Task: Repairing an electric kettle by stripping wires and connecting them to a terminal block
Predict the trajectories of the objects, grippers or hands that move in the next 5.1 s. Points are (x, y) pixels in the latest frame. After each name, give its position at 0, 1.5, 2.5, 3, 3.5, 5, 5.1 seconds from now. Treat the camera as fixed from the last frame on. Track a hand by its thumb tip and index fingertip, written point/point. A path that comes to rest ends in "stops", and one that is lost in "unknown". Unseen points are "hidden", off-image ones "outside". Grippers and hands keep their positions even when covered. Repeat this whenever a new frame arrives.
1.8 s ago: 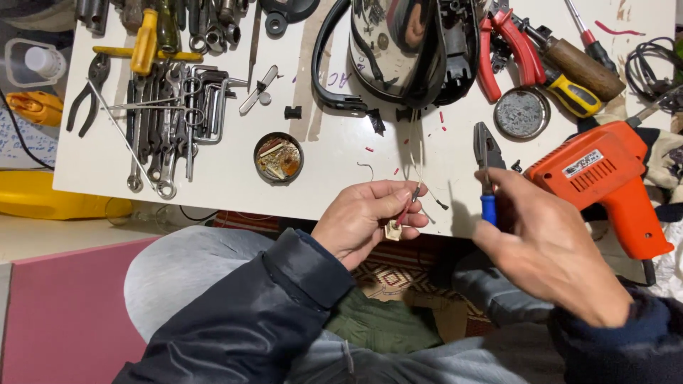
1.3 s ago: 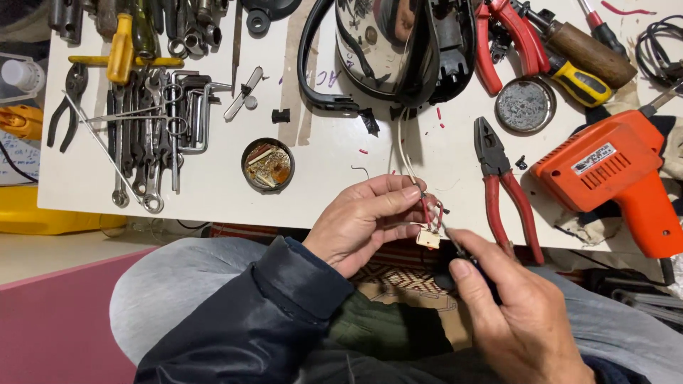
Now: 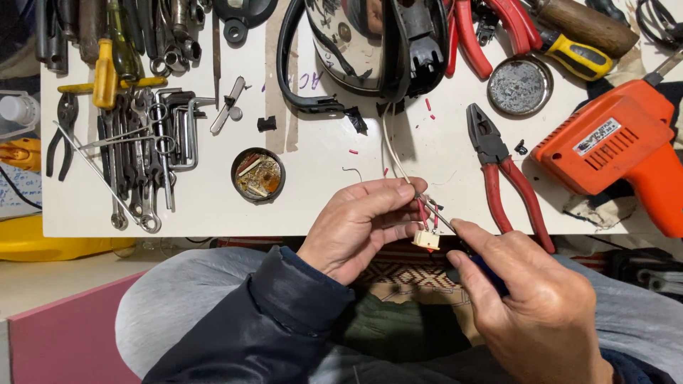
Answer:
blue-handled screwdriver: (470, 251) (462, 241) (457, 238) (456, 241) (453, 238) (451, 246) (458, 261)
small cream switch with red wires: (427, 238) (424, 231) (426, 237) (412, 232) (414, 229) (417, 235) (418, 235)
left hand: (411, 192)/(422, 192) (408, 188)/(418, 183) (411, 191)/(414, 183) (413, 188)/(414, 176) (414, 189)/(414, 173) (412, 192)/(418, 197) (413, 192)/(419, 196)
right hand: (454, 252)/(456, 224) (463, 252)/(455, 229) (460, 253)/(449, 231) (461, 246)/(437, 235) (455, 252)/(442, 230) (456, 251)/(429, 242) (459, 248)/(427, 241)

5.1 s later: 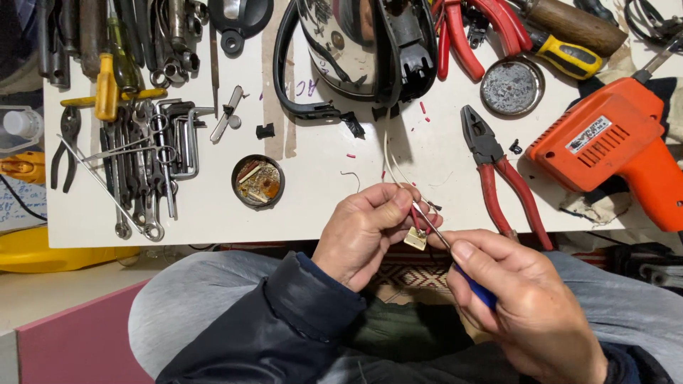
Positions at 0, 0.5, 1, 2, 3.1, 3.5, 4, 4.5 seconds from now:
blue-handled screwdriver: (457, 261) (451, 254) (455, 260) (453, 255) (454, 211) (455, 210) (463, 210) (452, 238)
small cream switch with red wires: (416, 237) (414, 239) (413, 236) (412, 233) (416, 240) (418, 239) (421, 237) (406, 227)
white kettle wire with metal connector: (386, 157) (386, 160) (383, 158) (383, 157) (394, 157) (398, 165) (389, 155) (368, 147)
left hand: (410, 195)/(417, 198) (413, 194)/(421, 202) (411, 193)/(419, 205) (404, 192)/(418, 191) (412, 195)/(423, 193) (417, 201)/(425, 210) (405, 190)/(413, 197) (396, 179)/(402, 197)
right hand: (457, 249)/(426, 242) (452, 251)/(429, 251) (451, 248)/(433, 240) (450, 241)/(425, 242) (416, 217)/(423, 218) (423, 222)/(432, 237) (444, 213)/(448, 191) (453, 249)/(444, 227)

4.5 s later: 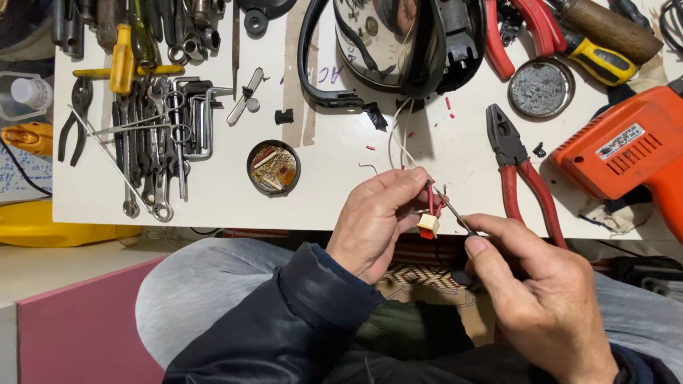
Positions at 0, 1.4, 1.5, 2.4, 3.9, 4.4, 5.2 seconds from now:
blue-handled screwdriver: (475, 237) (469, 251) (463, 242) (471, 255) (500, 213) (477, 202) (491, 188)
small cream switch with red wires: (428, 223) (431, 226) (427, 227) (429, 229) (445, 227) (453, 245) (461, 190)
white kettle wire with metal connector: (395, 139) (399, 136) (398, 135) (400, 136) (414, 138) (390, 139) (379, 137)
left hand: (421, 173)/(426, 192) (423, 180)/(425, 187) (424, 181)/(426, 191) (427, 182)/(429, 189) (434, 182)/(445, 183) (424, 172)/(432, 182) (408, 168)/(422, 170)
right hand: (475, 248)/(466, 226) (468, 242)/(444, 231) (464, 247)/(443, 237) (472, 236)/(438, 233) (454, 213)/(458, 223) (449, 209)/(457, 230) (474, 187)/(473, 190)

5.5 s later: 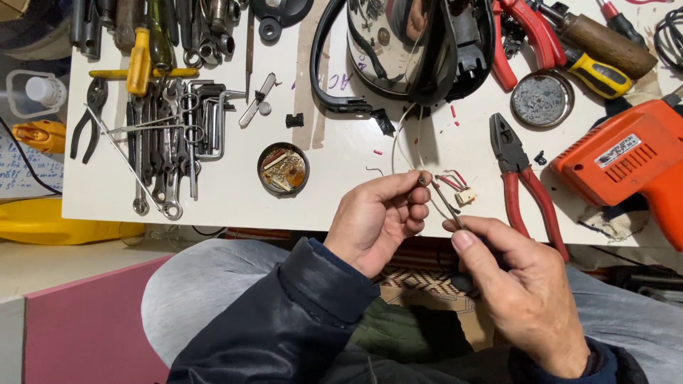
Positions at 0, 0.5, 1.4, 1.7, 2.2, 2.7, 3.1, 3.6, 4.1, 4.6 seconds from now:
blue-handled screwdriver: (466, 235) (458, 236) (460, 251) (469, 262) (491, 184) (482, 182) stops
small cream switch with red wires: (463, 195) (463, 195) (463, 195) (463, 195) (463, 195) (463, 195) (463, 195) (498, 217) (516, 229) (515, 225)
white kettle wire with metal connector: (394, 142) (394, 143) (406, 142) (394, 142) (374, 133) (416, 172) stops
left hand: (413, 176)/(428, 178) (420, 178)/(433, 182) (425, 179)/(437, 182) (420, 176)/(434, 180) (381, 174)/(382, 168) (363, 176)/(360, 171) (384, 191)/(383, 184) (467, 205)/(464, 175) (481, 213)/(488, 194) (488, 229)/(467, 194)
right hand: (460, 241)/(446, 228) (458, 241)/(437, 245) (459, 234)/(430, 237) (465, 240)/(432, 246) (483, 194)/(495, 164) (484, 207)/(487, 174) (458, 205)/(470, 189) (490, 225)/(500, 202) (510, 247)/(503, 214) (506, 241)/(505, 210)

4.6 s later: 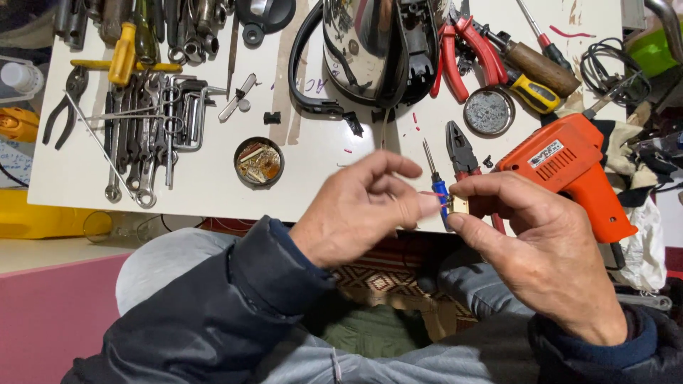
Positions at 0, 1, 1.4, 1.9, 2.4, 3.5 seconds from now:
small cream switch with red wires: (458, 205) (448, 211) (434, 238) (312, 101) (342, 110) (358, 127)
orange soldering gun: (562, 162) (562, 162) (562, 162) (562, 162) (562, 162) (602, 7)
left hand: (434, 204)/(421, 180) (421, 241)/(430, 206) (428, 239)/(434, 227) (315, 105)/(322, 83) (343, 117)/(353, 99) (357, 132)/(372, 121)
right hand: (451, 219)/(451, 194) (443, 227)/(439, 202) (432, 249)/(414, 226) (449, 190)/(448, 187) (595, 209)/(645, 174) (607, 69)/(657, 23)

